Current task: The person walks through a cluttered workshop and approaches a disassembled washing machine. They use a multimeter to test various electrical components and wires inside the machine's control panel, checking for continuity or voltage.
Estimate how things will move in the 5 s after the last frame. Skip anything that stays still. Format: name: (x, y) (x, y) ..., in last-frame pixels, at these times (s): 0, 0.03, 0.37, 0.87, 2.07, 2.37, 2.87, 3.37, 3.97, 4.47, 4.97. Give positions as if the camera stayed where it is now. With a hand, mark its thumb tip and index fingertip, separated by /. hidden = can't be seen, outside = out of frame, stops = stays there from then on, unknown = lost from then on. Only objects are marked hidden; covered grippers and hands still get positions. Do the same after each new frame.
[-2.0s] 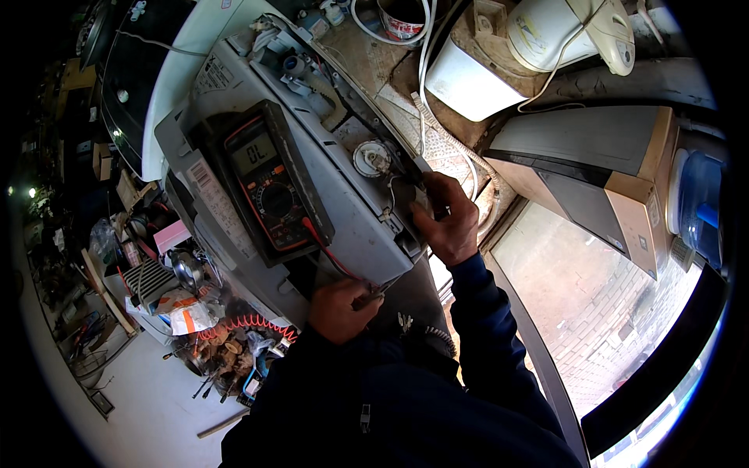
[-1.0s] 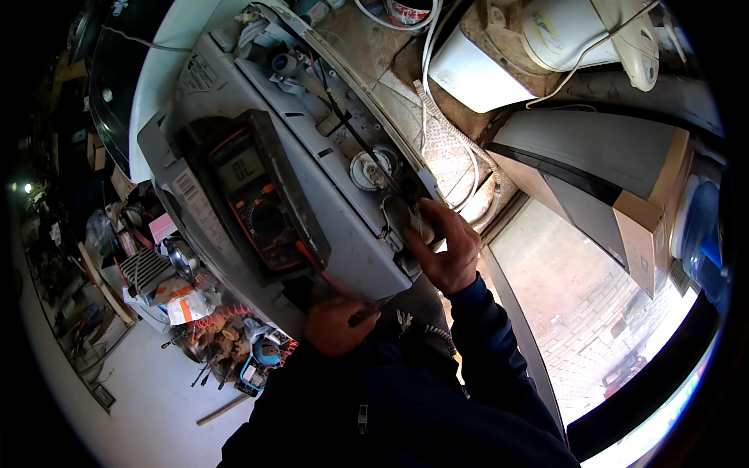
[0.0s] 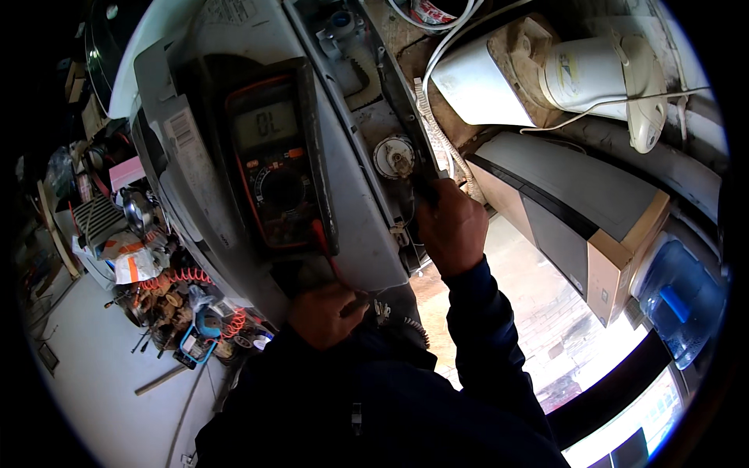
black washing machine wiring harness: (428, 184) (429, 184) (440, 180) (445, 179) (435, 178) (430, 170) (403, 106) (398, 107) (397, 107) (401, 102) (430, 166)
left hand: (366, 309)/(361, 297) (366, 309)/(361, 296) (368, 309)/(363, 295) (368, 308)/(360, 297) (365, 305)/(354, 297) (365, 306)/(353, 297) (364, 311)/(353, 301) (354, 316)/(351, 305) (349, 321)/(358, 308) (361, 320)/(357, 308) (367, 304)/(351, 299)
right hand: (426, 197)/(433, 191) (427, 197)/(435, 191) (443, 192)/(444, 193) (454, 184)/(445, 189) (444, 191)/(441, 188) (436, 184)/(444, 189) (398, 118)/(404, 115) (396, 116)/(402, 100) (401, 112)/(406, 97) (403, 107)/(407, 96) (463, 163)/(468, 150)

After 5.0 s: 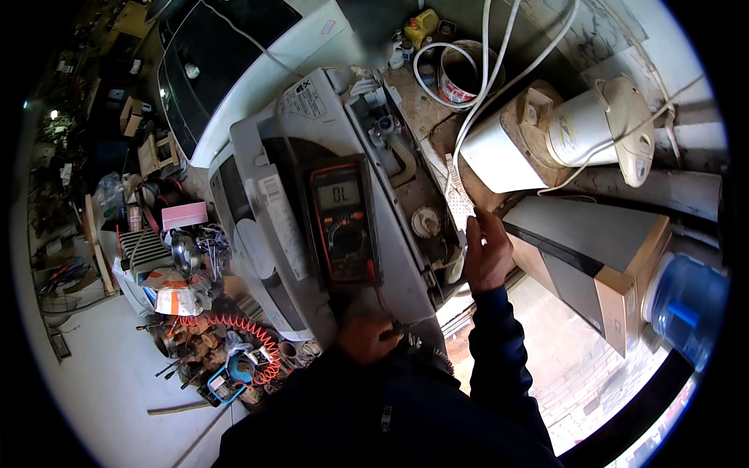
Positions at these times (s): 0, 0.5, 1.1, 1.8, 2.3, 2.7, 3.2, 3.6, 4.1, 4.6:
black and orange digital multimeter: (343, 222) (343, 222) (343, 222) (343, 222) (343, 222) (343, 225) (343, 222) (344, 223) (347, 223) (322, 264)
red and black test probes with leads: (391, 332) (399, 331) (378, 375) (417, 388) (419, 367) (452, 346) (456, 319) (452, 314) (448, 316) (457, 366)
left hand: (402, 337)/(388, 333) (403, 340)/(395, 333) (377, 383)/(376, 374) (298, 340)/(314, 343) (302, 280)/(307, 271) (325, 238)/(309, 226) (322, 233)/(305, 239) (321, 235)/(307, 240) (327, 236)/(309, 241) (303, 273)/(309, 276)
right hand: (473, 222)/(477, 213) (422, 342)/(417, 344) (405, 373)/(393, 364) (403, 381)/(401, 373) (404, 362)/(401, 358) (442, 340)/(436, 345) (443, 314)/(438, 319) (438, 311)/(435, 317) (434, 314)/(433, 318) (460, 366)/(451, 355)

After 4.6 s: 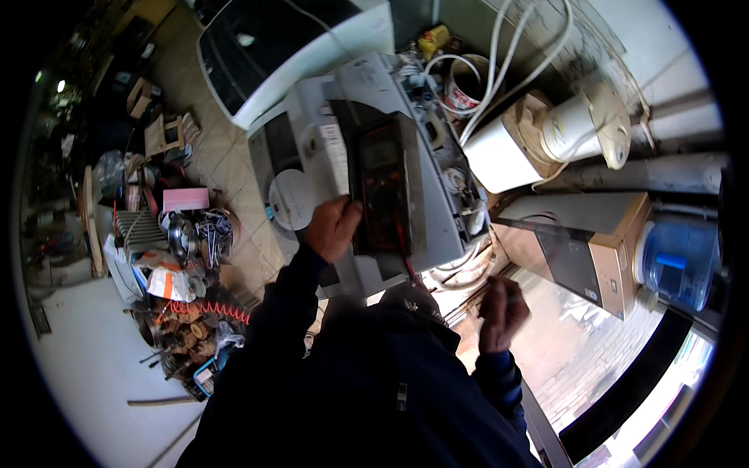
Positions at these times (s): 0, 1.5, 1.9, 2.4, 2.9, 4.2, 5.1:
black and orange digital multimeter: (384, 187) (138, 208) (131, 137) (125, 63) (119, 51) (114, 46) (110, 60)
red and black test probes with leads: (496, 288) (136, 155) (135, 98) (147, 38) (131, 17) (126, 5) (99, 39)
left hand: (356, 205)/(356, 215) (138, 227)/(147, 234) (128, 151)/(134, 159) (121, 72)/(125, 77) (117, 55)/(121, 58) (114, 45)/(116, 44) (110, 56)/(113, 54)
right hand: (500, 285)/(489, 280) (137, 158)/(143, 160) (136, 103)/(141, 104) (148, 40)/(151, 43) (131, 19)/(133, 20) (125, 7)/(127, 7) (100, 40)/(101, 39)

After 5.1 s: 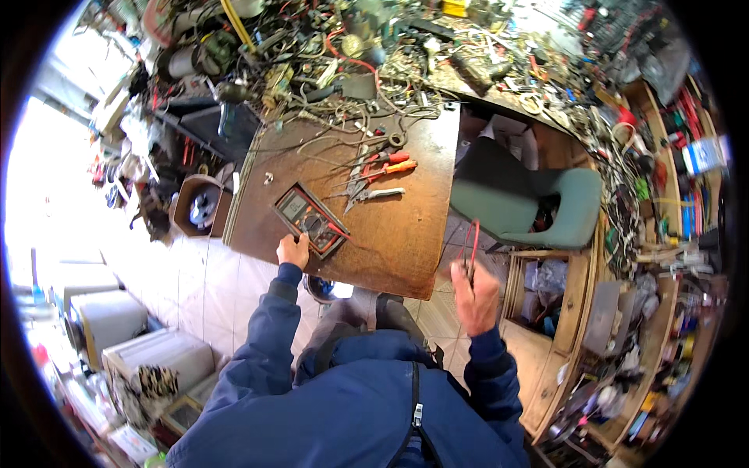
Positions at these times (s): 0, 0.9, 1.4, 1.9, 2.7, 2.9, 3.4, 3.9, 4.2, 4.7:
red and black test probes with leads: (469, 270) (394, 231) stops
left hand: (303, 233)/(295, 246) (303, 230)/(308, 219) (344, 251)/(343, 241) (374, 309)/(371, 297) (370, 325)/(372, 314) (375, 318)/(374, 306) (387, 266)/(384, 265) (395, 265)/(390, 267) (394, 264)/(390, 269) (397, 270)/(388, 279)
right hand: (455, 268)/(457, 272) (415, 250)/(424, 231) (449, 319)/(455, 322) (419, 275)/(426, 277) (458, 346)/(459, 350) (458, 365)/(456, 370) (498, 317)/(494, 325) (498, 164)/(497, 167) (470, 97)/(470, 95) (442, 47)/(444, 29)

